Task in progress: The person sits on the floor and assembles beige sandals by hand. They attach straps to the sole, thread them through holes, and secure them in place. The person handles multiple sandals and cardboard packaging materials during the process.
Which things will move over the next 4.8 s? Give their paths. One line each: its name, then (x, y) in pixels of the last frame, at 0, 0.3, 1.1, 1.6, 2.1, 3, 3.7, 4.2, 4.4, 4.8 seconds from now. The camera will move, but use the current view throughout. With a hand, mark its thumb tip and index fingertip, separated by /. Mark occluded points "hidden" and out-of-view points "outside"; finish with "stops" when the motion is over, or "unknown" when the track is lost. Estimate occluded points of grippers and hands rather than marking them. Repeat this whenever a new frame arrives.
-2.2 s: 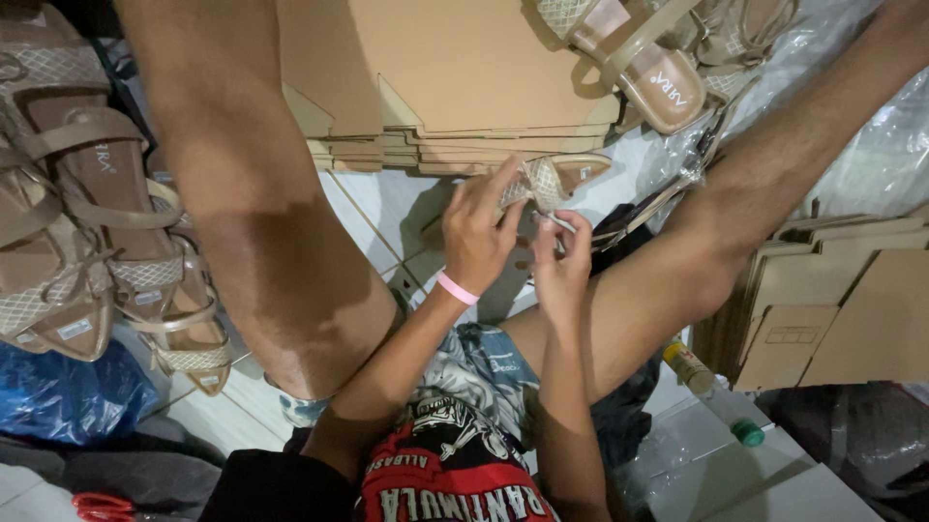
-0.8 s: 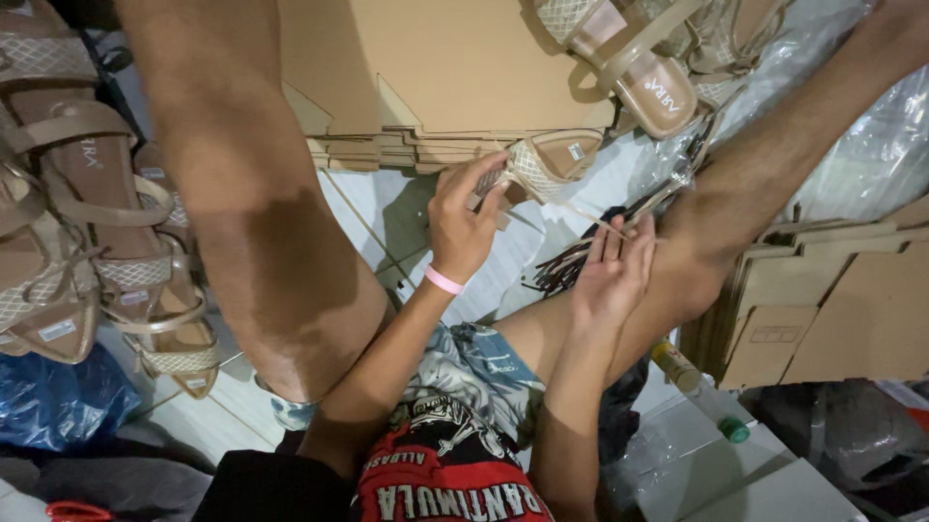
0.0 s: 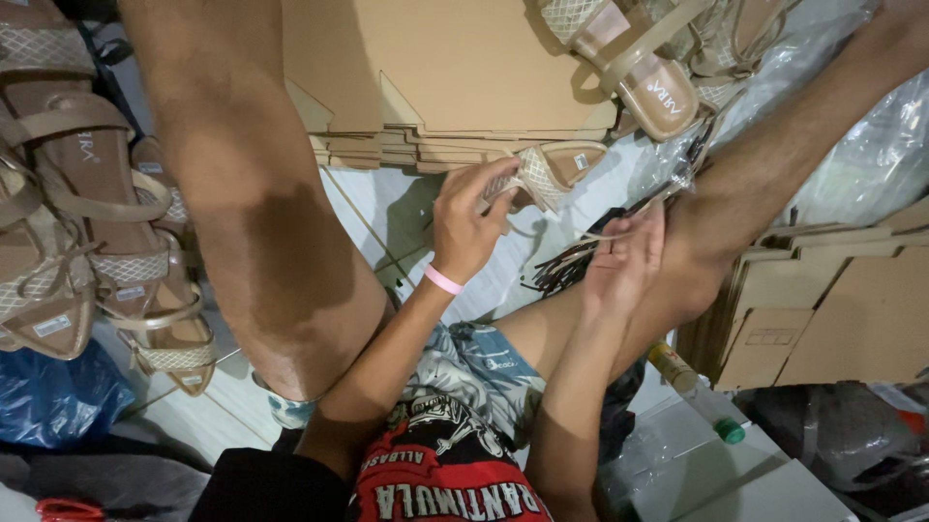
beige pointed sandal with woven strap: (531, 180) (534, 189) (533, 201) (536, 200) (535, 204) (538, 206) (538, 192) (540, 199) (535, 231) (554, 251)
thin beige lace: (584, 235) (555, 198) (551, 196) (544, 195) (541, 202) (538, 208) (536, 193) (548, 199) (555, 217) (566, 237)
left hand: (512, 193)/(513, 162) (533, 202)/(531, 171) (525, 209)/(543, 189) (527, 200)/(539, 176) (509, 195)/(519, 182) (518, 203)/(522, 179) (503, 210)/(517, 196) (508, 230)/(533, 226) (514, 246)/(532, 240) (528, 276)/(537, 272)
right hand: (643, 225)/(655, 202) (570, 209)/(579, 194) (555, 211)/(559, 198) (545, 207)/(551, 188) (530, 228)/(585, 175) (550, 229)/(566, 186) (548, 214)/(559, 167) (560, 218)/(566, 173) (561, 233)/(562, 189) (570, 229)/(572, 194)

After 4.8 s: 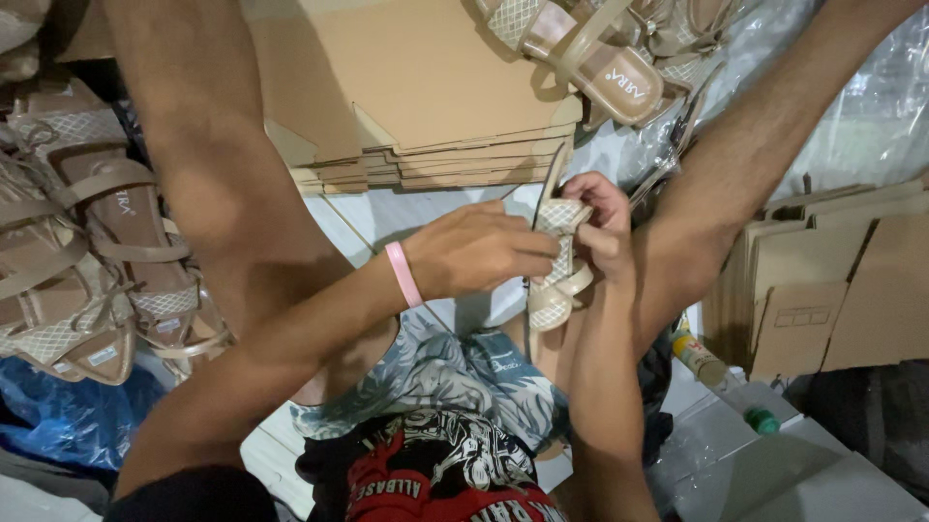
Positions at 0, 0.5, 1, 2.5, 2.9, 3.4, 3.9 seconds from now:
beige pointed sandal with woven strap: (553, 249) (548, 211) (544, 205) (531, 208) stops
thin beige lace: (563, 235) (548, 215) (543, 210) (526, 214) (526, 209) (529, 201) (528, 202)
left hand: (523, 275)/(532, 270) (524, 242)/(524, 233) (524, 222)/(519, 220) (514, 218)/(507, 219) (514, 215)/(512, 204) stops
right hand: (573, 228)/(569, 193) (569, 213)/(583, 181) (556, 210)/(573, 184) (544, 214)/(558, 191) (540, 216)/(553, 194) (539, 211)/(548, 187) (537, 212)/(541, 183)

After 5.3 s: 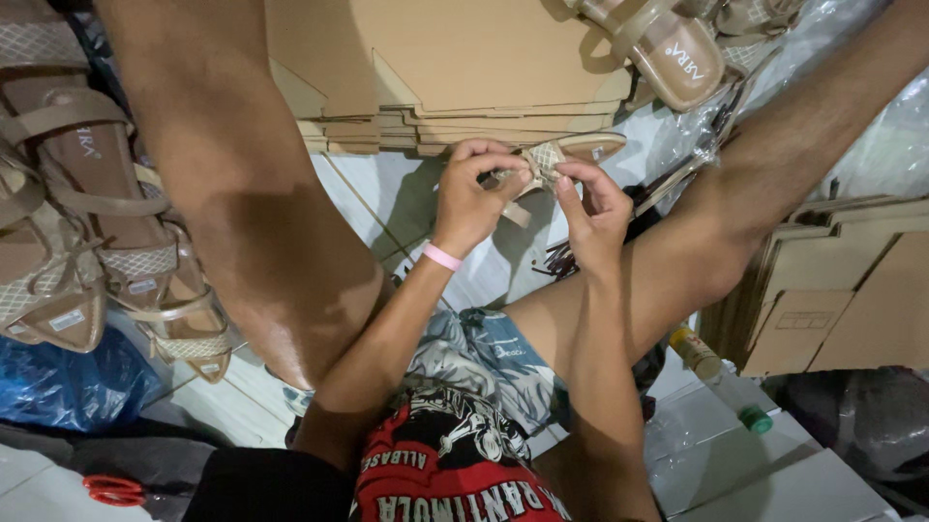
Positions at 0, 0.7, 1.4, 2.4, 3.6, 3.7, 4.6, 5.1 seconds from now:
thin beige lace: (540, 173) (544, 174) (534, 178) (531, 177) (554, 188) (548, 187) (531, 178) (528, 180)
left hand: (525, 181)/(521, 168) (519, 189)/(527, 172) (512, 183)/(508, 167) (515, 178)/(508, 168) (526, 203)/(548, 186) (527, 202)/(546, 180) (522, 188)/(519, 153) (522, 191)/(517, 157)
right hand: (561, 182)/(561, 170) (566, 176)/(563, 165) (557, 182)/(556, 169) (538, 179)/(543, 167) (569, 183)/(570, 182) (571, 181)/(569, 179) (549, 188)/(560, 182) (540, 190)/(549, 183)

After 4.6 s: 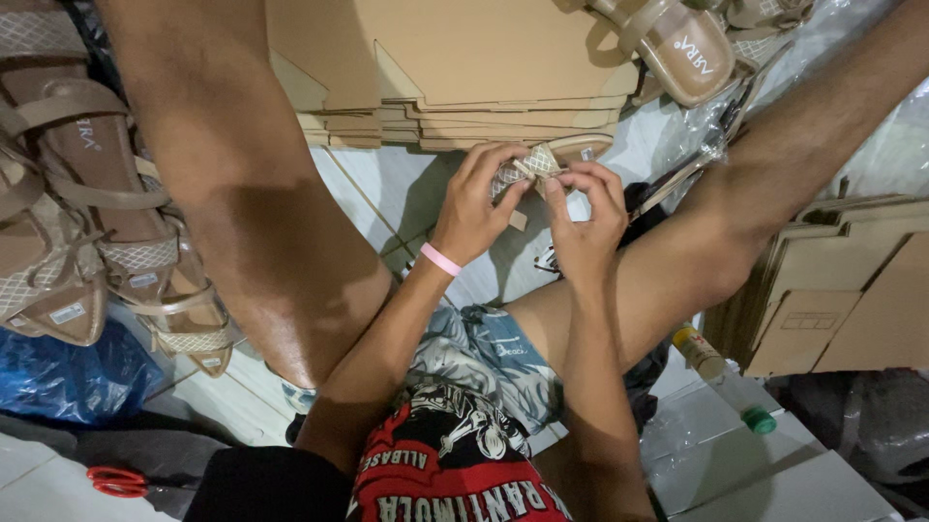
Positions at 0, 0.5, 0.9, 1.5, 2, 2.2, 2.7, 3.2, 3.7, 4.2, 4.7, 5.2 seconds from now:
beige pointed sandal with woven strap: (531, 171) (530, 175) (527, 182) (527, 185) (528, 183) (529, 188) (530, 192) (540, 190) (532, 198) (524, 144) (531, 143) (536, 147)
thin beige lace: (534, 174) (531, 176) (530, 177) (531, 176) (529, 174) (533, 181) (535, 185) (546, 183) (537, 195) (524, 134) (524, 138) (532, 145)
left hand: (525, 183)/(522, 149) (525, 187)/(520, 152) (518, 173)/(512, 162) (520, 166)/(516, 159) (519, 173)/(510, 157) (523, 189)/(513, 161) (519, 195)/(511, 169) (522, 195)/(517, 187) (529, 225)/(510, 176) (512, 152)/(486, 118) (512, 154)/(492, 115) (509, 152)/(507, 148)
right hand: (552, 184)/(563, 178) (543, 186)/(552, 179) (542, 186)/(551, 178) (541, 185)/(551, 175) (548, 181)/(558, 173) (576, 175)/(576, 164) (568, 168)/(567, 172) (562, 200)/(574, 191) (553, 217)/(570, 200) (557, 165)/(571, 140) (551, 154)/(558, 142) (556, 149)/(560, 151)

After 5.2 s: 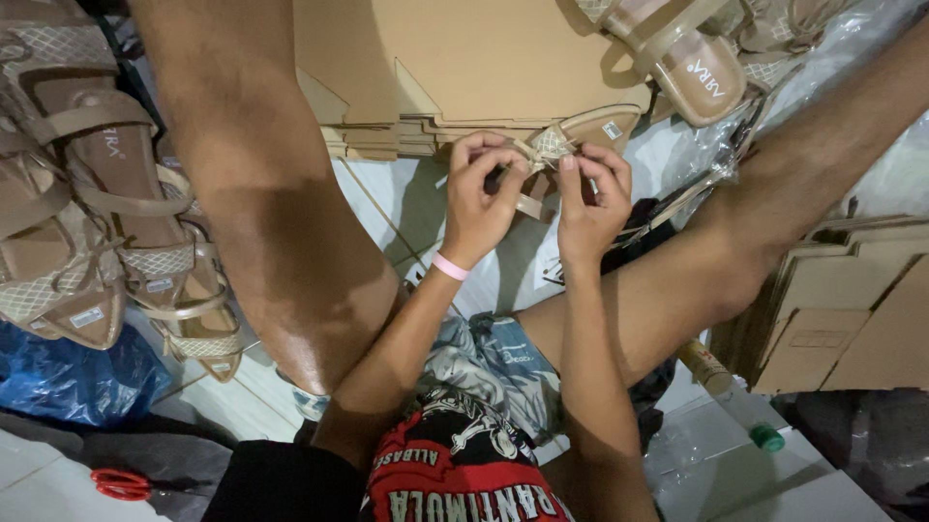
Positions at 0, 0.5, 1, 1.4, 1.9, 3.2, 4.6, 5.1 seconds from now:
beige pointed sandal with woven strap: (547, 160) (549, 160) (548, 168) (554, 171) (569, 182) (568, 188) (567, 199) (559, 200)
thin beige lace: (543, 158) (546, 162) (539, 173) (551, 176) (569, 182) (571, 183) stops
left hand: (521, 165)/(519, 160) (528, 169)/(520, 159) (524, 177)/(521, 175) (534, 184)/(532, 183) (552, 190)/(547, 186) (555, 189)/(554, 180) (549, 184)/(547, 181) (545, 178)/(541, 173)
right hand: (567, 162)/(570, 163) (574, 156)/(577, 143) (562, 149)/(573, 159) (578, 160)/(586, 164) (597, 194)/(592, 194) (575, 200)/(581, 195) (576, 213)/(581, 212) (577, 217)/(594, 198)

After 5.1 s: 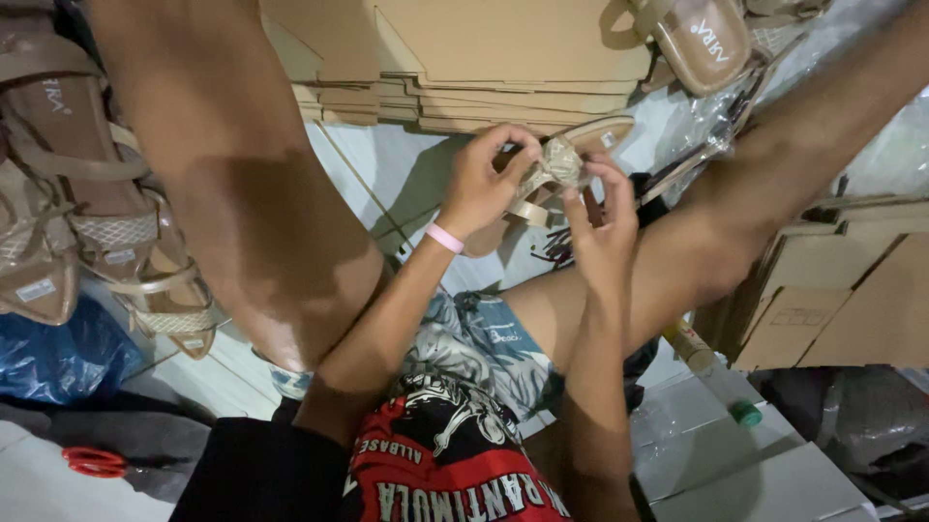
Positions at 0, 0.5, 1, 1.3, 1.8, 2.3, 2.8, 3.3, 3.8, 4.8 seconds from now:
beige pointed sandal with woven strap: (549, 174) (524, 206) (527, 209) (539, 213) (536, 226) (537, 232) (540, 240) (541, 240) (547, 242) (549, 241)
thin beige lace: (559, 164) (530, 193) (530, 191) (543, 196) (537, 201) (538, 211) (545, 226) (546, 225) (548, 217) (549, 231)
left hand: (534, 150)/(531, 145) (511, 185)/(508, 174) (517, 192)/(507, 172) (526, 202)/(520, 186) (524, 198)/(519, 180) (531, 199)/(532, 205) (529, 213)/(526, 214) (530, 212)/(523, 214) (534, 211)/(527, 217) (540, 236)/(537, 225)
right hand: (566, 192)/(584, 172) (554, 214)/(564, 187) (543, 208)/(560, 188) (558, 215)/(571, 200) (559, 208)/(568, 206) (545, 228)/(553, 219) (544, 246)/(552, 243) (546, 248)/(559, 246) (534, 232)/(542, 225) (550, 245)/(562, 242)

